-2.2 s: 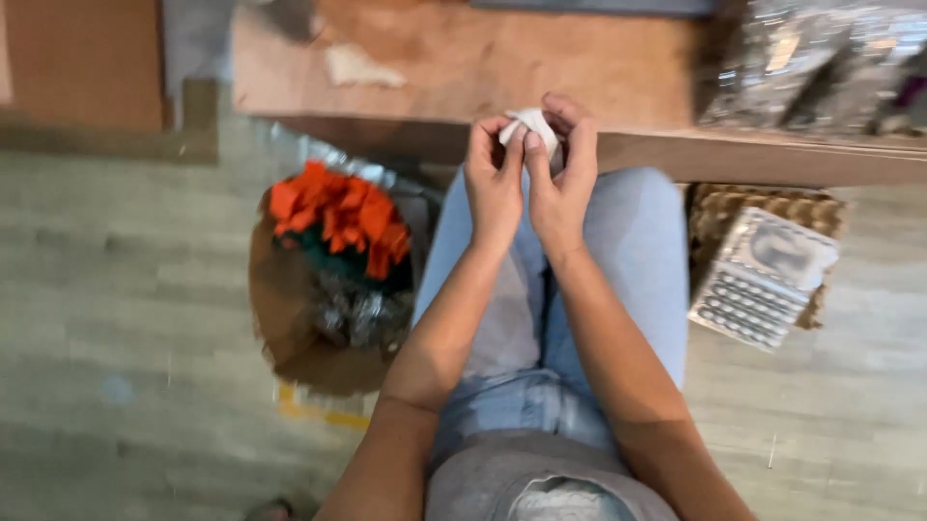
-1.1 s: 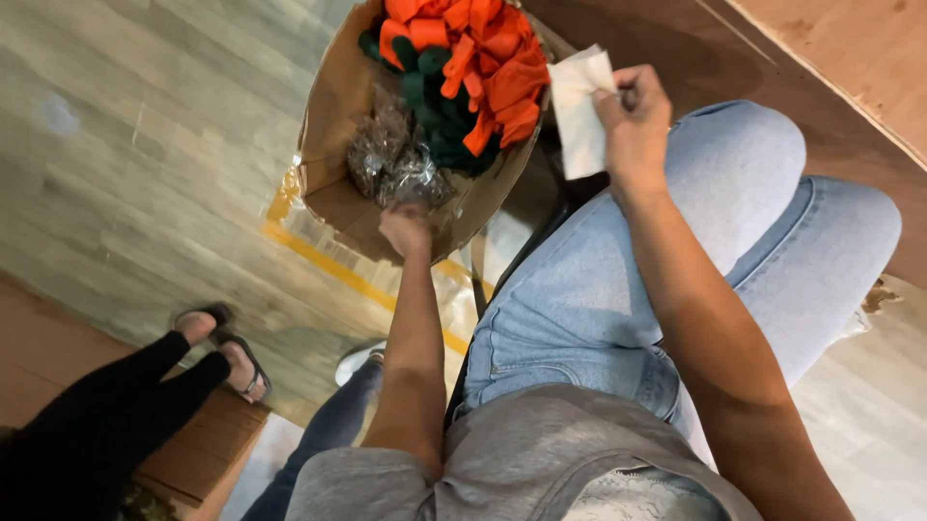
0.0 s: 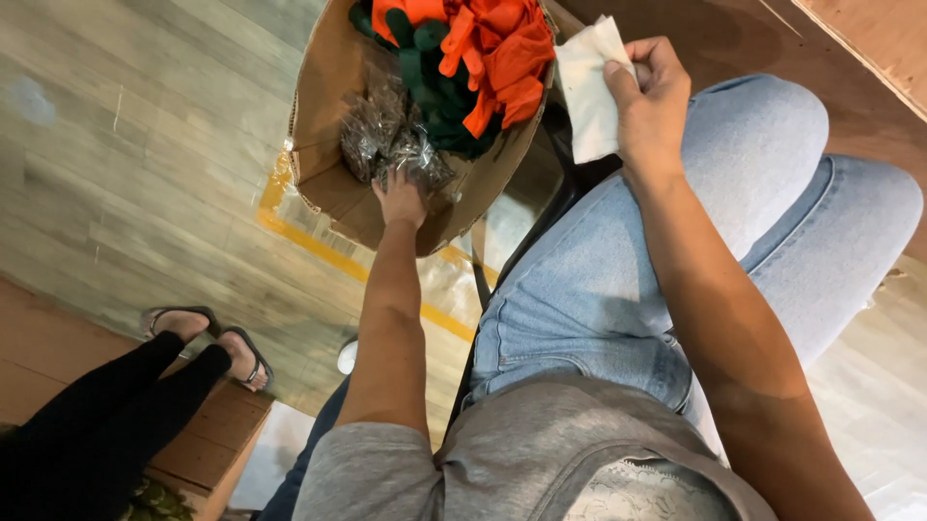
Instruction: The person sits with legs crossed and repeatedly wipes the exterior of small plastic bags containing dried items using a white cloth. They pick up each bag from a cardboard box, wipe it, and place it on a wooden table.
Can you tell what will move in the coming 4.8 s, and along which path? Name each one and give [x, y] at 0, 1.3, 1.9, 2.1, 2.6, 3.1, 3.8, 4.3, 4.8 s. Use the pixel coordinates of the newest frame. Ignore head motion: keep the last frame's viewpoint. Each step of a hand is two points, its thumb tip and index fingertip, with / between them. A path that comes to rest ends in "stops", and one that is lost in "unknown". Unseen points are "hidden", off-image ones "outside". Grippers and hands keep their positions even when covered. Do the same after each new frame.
white cloth: [592, 90] [570, 87] [915, 72] outside outside outside [926, 90] outside outside
small clear bag of dried fish: [417, 156] [416, 130] outside [923, 12] [815, 22] [911, 35] [865, 18] [892, 20] [869, 4]
left hand: [420, 202]/[415, 179] [421, 121]/[401, 109] outside outside [877, 13]/[903, 6] outside outside/[855, 7] [829, 53]/[830, 52] [858, 40]/[876, 5]
right hand: [610, 59]/[620, 63] [595, 68]/[591, 60] outside outside outside [874, 72]/[921, 21] [859, 67]/[891, 19] [924, 60]/outside outside

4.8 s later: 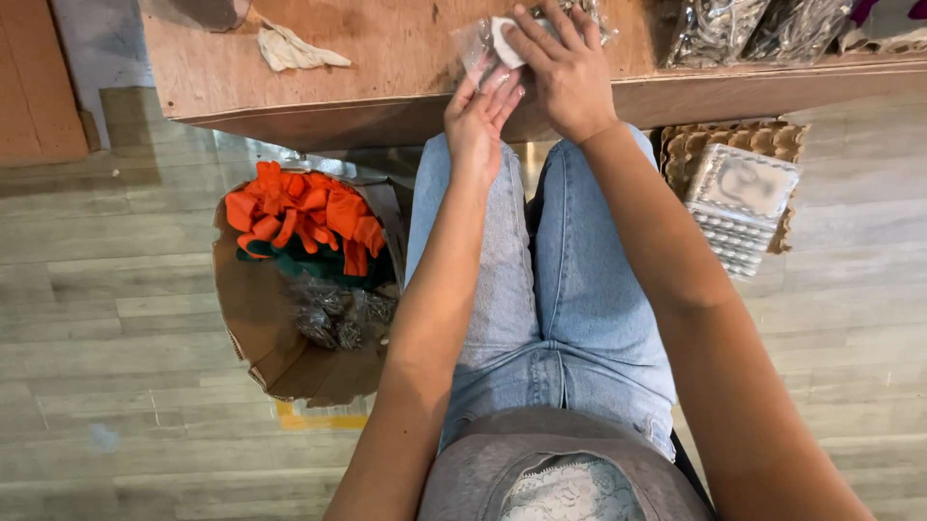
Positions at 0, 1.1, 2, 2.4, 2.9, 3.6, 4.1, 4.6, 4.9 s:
white cloth: [510, 39] outside [537, 25] [576, 15] outside [554, 48] [514, 44] [586, 45] [561, 74]
small clear bag of dried fish: [521, 36] [517, 55] [511, 55] [500, 55] [516, 48] [505, 36] [497, 53] [546, 33] [526, 47]
left hand: [487, 84]/[486, 57] [478, 74]/[479, 75] [476, 70]/[475, 79] [477, 57]/[492, 31] [466, 60]/[488, 36] [453, 65]/[472, 42] [468, 67]/[473, 47] [524, 68]/[493, 38] [501, 65]/[499, 48]
right hand: [520, 56]/[503, 23] outside [552, 19]/outside [520, 44]/[529, 7] [574, 4]/outside [518, 75]/[504, 42] [530, 79]/[514, 22] [584, 37]/[575, 22] [568, 44]/[560, 50]

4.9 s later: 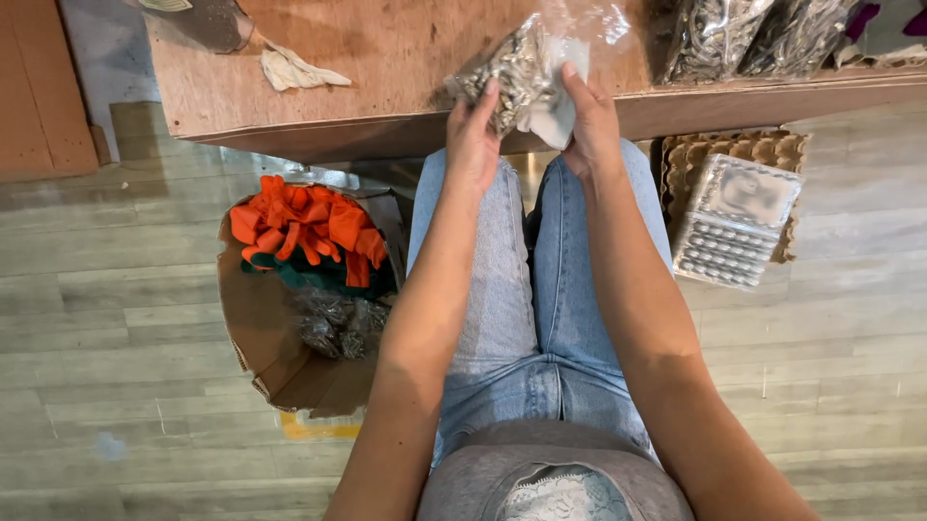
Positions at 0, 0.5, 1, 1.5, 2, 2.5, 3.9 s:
white cloth: [556, 95] [556, 51] [490, 88] [488, 120] [534, 88] [535, 65] [528, 37]
small clear bag of dried fish: [521, 69] [521, 83] [537, 67] [503, 69] [537, 60] [516, 82] [513, 84]
left hand: [496, 87]/[496, 69] [479, 82]/[489, 61] [448, 78]/[495, 64] [426, 81]/[466, 63] [512, 107]/[487, 75] stops
right hand: [563, 67]/[555, 71] [573, 81]/[573, 31] [486, 108]/[473, 73] [489, 149]/[469, 119] [516, 111]/[494, 86] [556, 97]/[531, 59] [560, 53]/[542, 34]

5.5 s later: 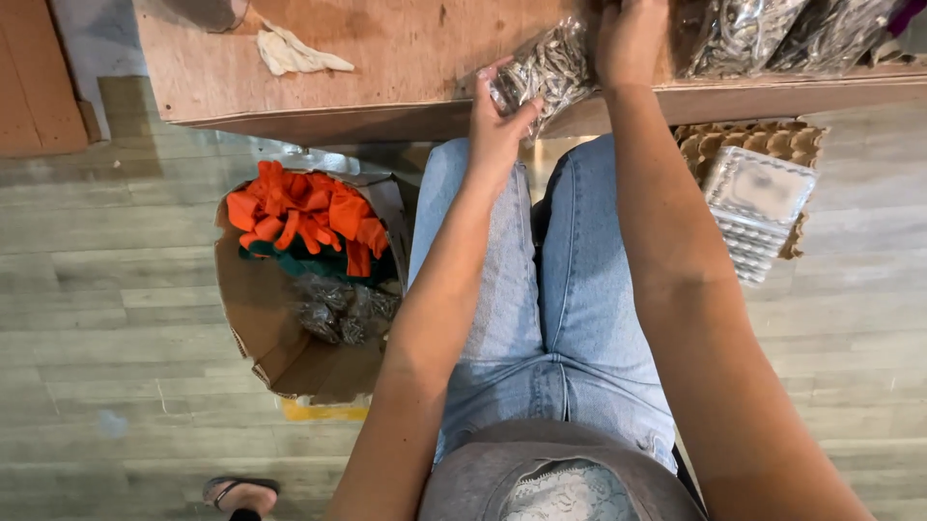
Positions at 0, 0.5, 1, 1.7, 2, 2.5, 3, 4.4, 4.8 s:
white cloth: hidden [612, 16] [515, 60] [604, 36] [632, 29] [615, 45] [640, 56] [606, 79] [401, 175]
small clear bag of dried fish: [545, 69] [543, 73] [535, 86] [546, 71] [529, 63] [553, 54] [560, 43] [664, 35] hidden
left hand: [542, 103]/[512, 62] [537, 101]/[508, 66] [539, 110]/[515, 69] [537, 103]/[506, 65] [520, 101]/[485, 65] [531, 93]/[509, 78] [536, 98]/[514, 68] [567, 83]/[549, 71] [377, 191]/[364, 180]
right hand: [618, 12]/outside [640, 49]/outside [536, 65]/[515, 58] [628, 66]/[615, 32] [645, 59]/[633, 32] [574, 81]/[585, 58] [635, 68]/[641, 63] [592, 79]/[598, 74] [405, 175]/[398, 160]

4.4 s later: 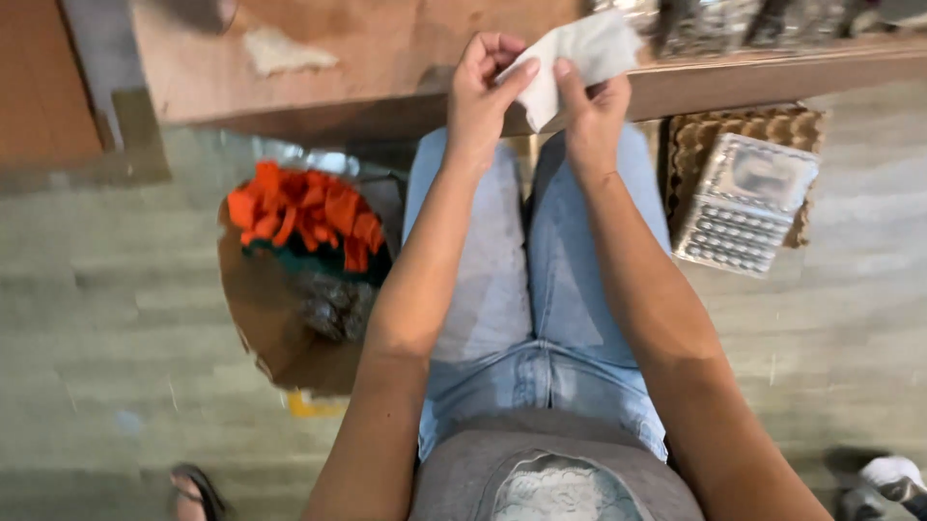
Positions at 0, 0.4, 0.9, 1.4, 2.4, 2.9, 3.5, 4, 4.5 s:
white cloth: [572, 61] [382, 166] [352, 234] [354, 247] [360, 253] [358, 254] [358, 252] [346, 217] [588, 3]
small clear bag of dried fish: [323, 317] [323, 317] [323, 317] [323, 317] [323, 317] [318, 310] [311, 314] [286, 275] [467, 56]
left hand: [532, 66]/[514, 55] [360, 183]/[347, 172] [361, 330]/[357, 325] [367, 312]/[360, 308] [351, 330]/[337, 310] [352, 330]/[343, 321] [331, 326]/[318, 323] [299, 279]/[281, 283] [455, 94]/[442, 91]
right hand: [559, 62]/[566, 57] [385, 165]/[376, 150] [357, 228]/[348, 226] [356, 244]/[356, 241] [360, 248]/[364, 247] [359, 249]/[362, 248] [360, 247]/[360, 245] [348, 212]/[347, 202] [564, 18]/[563, 10]

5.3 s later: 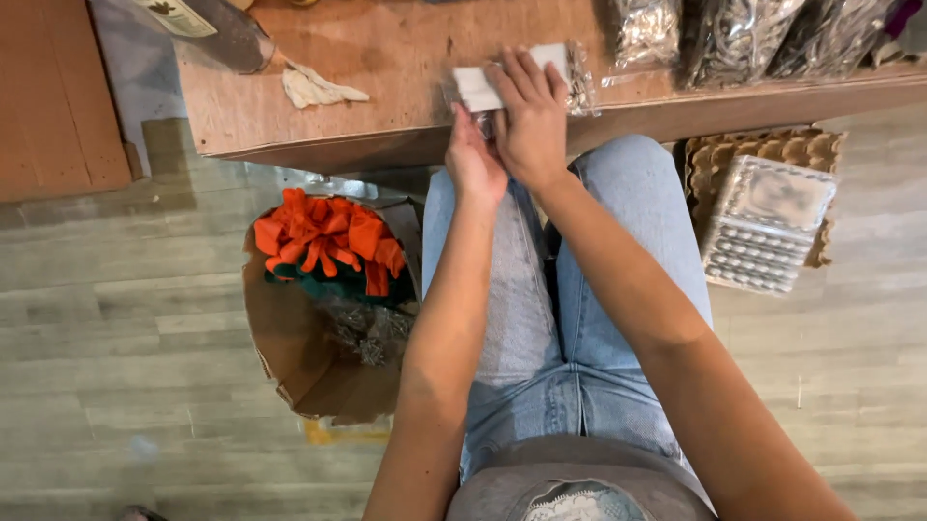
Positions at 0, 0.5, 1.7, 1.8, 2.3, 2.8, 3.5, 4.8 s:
white cloth: [500, 80] [473, 95] [474, 80] [476, 66] [532, 63] [539, 77] [506, 94] [558, 30]
small clear bag of dried fish: [558, 84] [534, 87] [538, 69] [539, 71] [474, 99] [492, 84] [522, 69] [528, 44]
left hand: [456, 107]/[473, 89] [431, 114]/[461, 84] [446, 115]/[462, 91] [444, 115]/[462, 86] [439, 118]/[456, 95] [436, 116]/[453, 85] [440, 119]/[459, 96] [439, 113]/[427, 75]
right hand: [493, 102]/[484, 63] [453, 129]/[438, 95] [466, 100]/[466, 74] [470, 87]/[472, 58] [517, 82]/[489, 69] [528, 101]/[527, 58] [465, 127]/[448, 96] [576, 35]/[552, 20]

